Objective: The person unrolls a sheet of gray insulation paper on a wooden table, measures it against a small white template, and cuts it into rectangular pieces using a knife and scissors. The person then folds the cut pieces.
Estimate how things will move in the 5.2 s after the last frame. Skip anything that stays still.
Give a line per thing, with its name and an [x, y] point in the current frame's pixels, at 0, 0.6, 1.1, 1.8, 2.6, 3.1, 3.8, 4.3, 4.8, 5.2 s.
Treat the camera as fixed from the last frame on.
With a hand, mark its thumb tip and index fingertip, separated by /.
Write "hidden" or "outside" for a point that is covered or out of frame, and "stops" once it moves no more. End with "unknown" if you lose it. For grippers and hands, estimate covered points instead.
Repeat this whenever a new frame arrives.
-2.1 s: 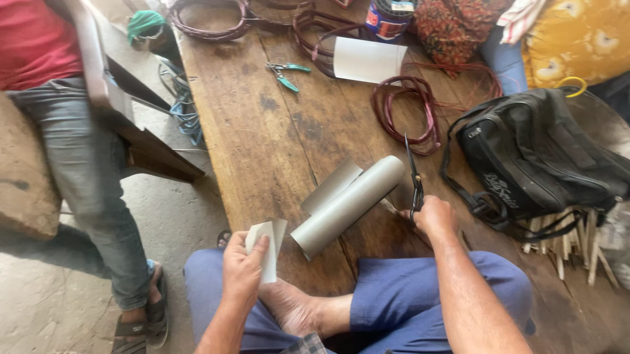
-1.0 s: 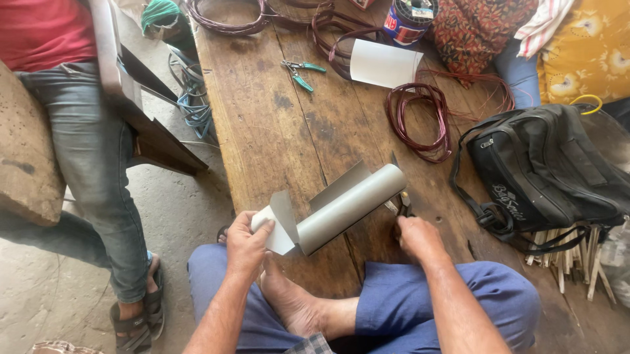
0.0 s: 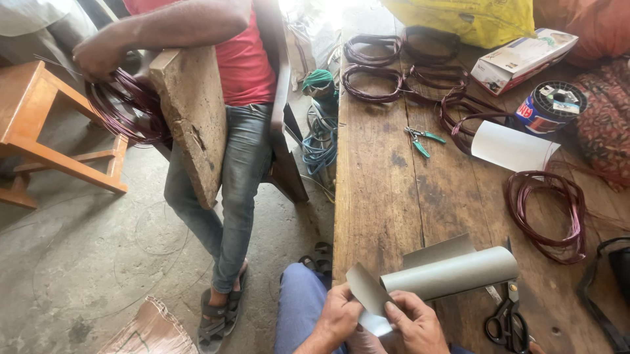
roll of gray insulation paper: [451, 274] [451, 274] [451, 274] [451, 274] [451, 274] [451, 274] [460, 279] [498, 246] stops
gray paper strip: [438, 250] [438, 250] [438, 250] [438, 250] [438, 250] [438, 250] [438, 250] [438, 250] [436, 269] [443, 292]
tapered gray paper template: [368, 289] [360, 276] [322, 253] [324, 260] [391, 252] [380, 259] [415, 269] [411, 288] [396, 285] [402, 295]
tapered whitish paper piece: [375, 321] [373, 304] [430, 279] [430, 273] [414, 294] [423, 283] [502, 292] [516, 254] stops
left hand: [365, 300]/[374, 290] [358, 277]/[364, 281] [321, 253]/[321, 249] [324, 261]/[324, 258] [391, 250]/[392, 255] [380, 263]/[381, 263] [410, 270]/[406, 265] [401, 290]/[402, 287] [393, 283]/[385, 278] [404, 297]/[395, 265]
right hand: [391, 305]/[388, 301] [368, 312]/[366, 306] [436, 299]/[434, 295] [436, 274]/[438, 267] [422, 291]/[424, 286] [430, 277]/[432, 273] [514, 291]/[512, 284] [455, 274]/[448, 271] [421, 289]/[415, 287] [428, 294]/[421, 298]

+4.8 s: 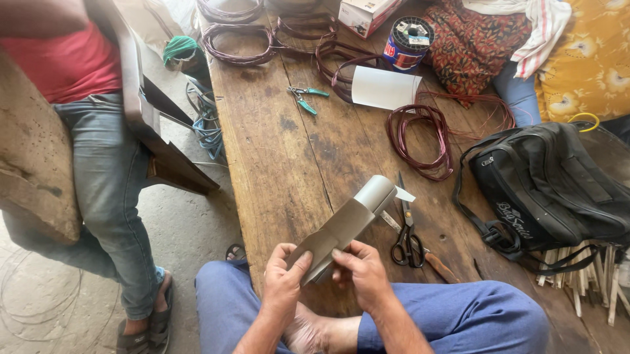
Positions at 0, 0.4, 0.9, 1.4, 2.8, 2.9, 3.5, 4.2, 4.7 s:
black-handled scissors: [408, 232] [408, 232] [408, 232] [408, 232] [408, 232] [408, 232] [406, 229] [352, 298] [343, 277]
gray paper strip: [340, 231] [348, 254] [353, 252] [351, 251] [337, 251] [331, 248] [316, 237] [313, 229] [321, 235]
tapered gray paper template: [313, 256] [319, 264] [323, 262] [321, 261] [307, 262] [301, 258] [291, 247] [288, 237] [296, 243]
left hand: [309, 255]/[303, 251] [319, 267]/[305, 239] [304, 256]/[311, 255] [311, 264]/[311, 255] [307, 262]/[306, 265] [302, 260]/[300, 263] [290, 249]/[289, 247] [289, 239]/[286, 239] [295, 245]/[293, 246]
right hand: [336, 251]/[331, 251] [342, 254]/[339, 259] [354, 253]/[350, 250] [356, 248]/[347, 250] [344, 272]/[338, 264] [370, 264]/[370, 253] [399, 233]/[398, 238] [369, 348]/[347, 336] [346, 327]/[342, 323]

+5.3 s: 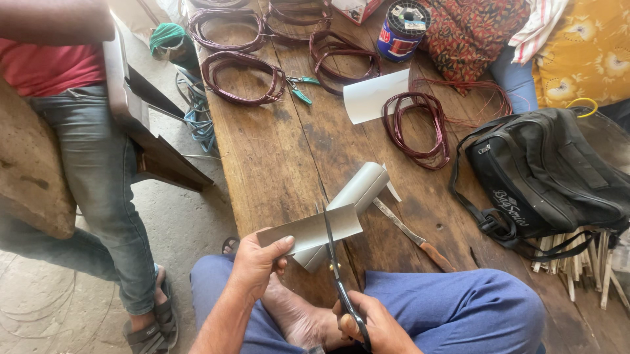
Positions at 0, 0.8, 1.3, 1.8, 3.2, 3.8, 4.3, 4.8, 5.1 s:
black-handled scissors: [337, 275] [333, 273] [365, 219] [376, 220] [317, 274] [319, 278] [323, 288] [320, 283] [320, 283]
gray paper strip: [315, 228] [313, 228] [314, 255] [320, 248] [292, 219] [292, 222] [288, 232] [296, 243] [299, 245]
tapered gray paper template: [289, 236] [289, 236] [304, 253] [312, 243] [286, 214] [286, 218] [283, 229] [291, 240] [294, 243]
left hand: [290, 238]/[287, 239] [289, 237]/[286, 237] [304, 253]/[305, 249] [307, 241]/[311, 239] [285, 212]/[294, 217] [288, 214]/[295, 217] [285, 224]/[290, 225] [295, 234]/[304, 234] [297, 237]/[307, 237]
right hand: [342, 319]/[337, 316] [335, 321]/[338, 321] [340, 271]/[345, 257] [337, 262]/[342, 251] [314, 328]/[321, 321] [325, 338]/[333, 336] [333, 344]/[340, 337] stops

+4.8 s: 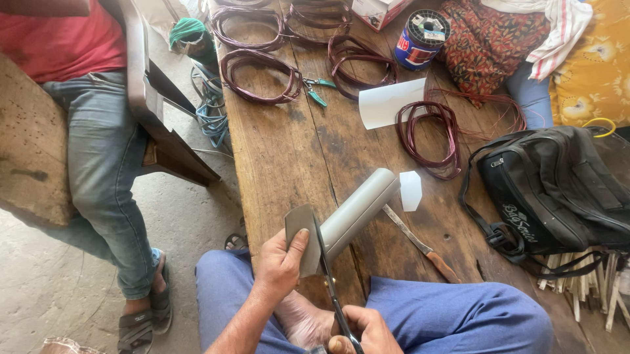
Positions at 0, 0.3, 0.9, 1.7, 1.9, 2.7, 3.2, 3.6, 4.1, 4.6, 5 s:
black-handled scissors: [330, 282] [330, 282] [340, 282] [357, 271] [362, 234] [359, 248] [314, 296] [313, 296] [313, 295] [313, 287] [317, 283]
gray paper strip: [306, 241] [308, 244] [310, 256] [310, 272] [323, 304] [323, 262] [293, 233] [293, 231] [292, 232] [299, 236] [304, 239]
tapered gray paper template: [301, 238] [303, 241] [305, 254] [307, 271] [320, 304] [319, 259] [289, 230] [289, 228] [288, 229] [295, 233] [300, 236]
left hand: [306, 232]/[314, 233] [307, 235]/[316, 236] [312, 250]/[321, 257] [315, 268]/[321, 276] [333, 297]/[340, 301] [318, 253]/[324, 245] [285, 217]/[291, 224] [287, 216]/[289, 223] [286, 217]/[290, 225] [294, 224]/[299, 229] [300, 228]/[306, 233]
right hand: [333, 344]/[343, 342] [333, 343]/[342, 343] [350, 344]/[359, 337] [353, 327]/[357, 321] [340, 295]/[345, 276] [325, 294]/[333, 284] outside/[320, 346] outside/[320, 345] outside/[326, 352] [313, 352]/[321, 341] [317, 343]/[324, 341]

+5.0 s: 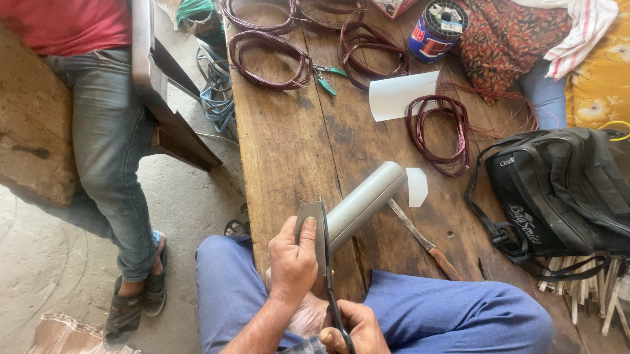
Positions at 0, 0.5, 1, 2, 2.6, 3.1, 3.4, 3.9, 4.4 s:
black-handled scissors: [329, 275] [410, 222] [402, 211] [402, 211] [402, 211] [402, 211] [402, 211] [402, 211] [429, 234]
roll of gray insulation paper: [358, 207] [358, 207] [358, 207] [358, 207] [358, 207] [357, 211] [345, 209] [315, 189] [323, 193]
gray paper strip: [314, 231] [294, 231] [308, 232] [338, 240] [352, 239] [402, 225] [392, 222] [365, 226] [418, 228]
tapered gray paper template: [310, 228] [283, 230] [286, 224] outside hidden hidden hidden hidden hidden
wooden-handled knife: [426, 243] [426, 243] [426, 243] [426, 243] [426, 243] [426, 243] [426, 243] [426, 243] [446, 254]
left hand: [311, 220]/[316, 226] [279, 229]/[268, 213] [283, 227]/[277, 226] outside [233, 97]/[228, 98] [361, 274]/[357, 231] [357, 261]/[331, 216] [339, 240]/[299, 211] [340, 246]/[301, 213]
right hand: [322, 335]/[328, 334] [392, 245]/[416, 248] [362, 238]/[362, 228] [342, 240]/[342, 234] [356, 239]/[353, 234] [408, 221]/[398, 221] [399, 218]/[389, 219] [375, 228]/[377, 221] [429, 228]/[429, 224]

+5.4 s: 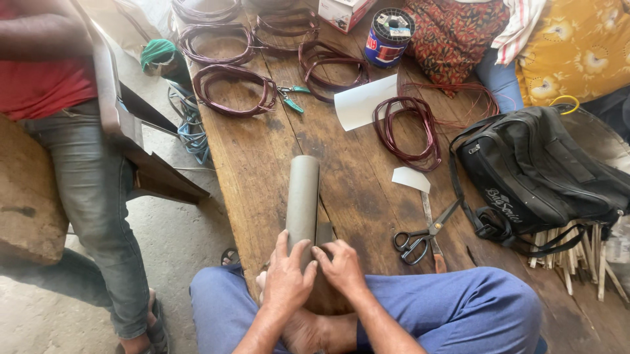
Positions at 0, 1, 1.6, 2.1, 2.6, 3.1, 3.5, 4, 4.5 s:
roll of gray insulation paper: [302, 208] [304, 218] [304, 218] [298, 234] [295, 238] [319, 208] [306, 211] [298, 212] [293, 213]
gray paper strip: hidden [333, 237] [328, 237] [347, 228] [345, 214] [373, 185] [373, 185] [333, 174] [343, 188]
left hand: [315, 264]/[306, 241] [213, 159]/[213, 147] [253, 253]/[266, 234] [308, 243]/[308, 231] [310, 231]/[309, 194] [319, 214]/[325, 189] [308, 233]/[317, 194] [316, 178]/[295, 152] [319, 183]/[315, 179]
right hand: [318, 249]/[323, 248] [324, 255]/[328, 258] [324, 251]/[328, 251] [350, 245]/[354, 245] [343, 249]/[346, 236] [369, 226]/[372, 225] [356, 220]/[363, 197] [321, 225]/[334, 197] [318, 252]/[344, 203]

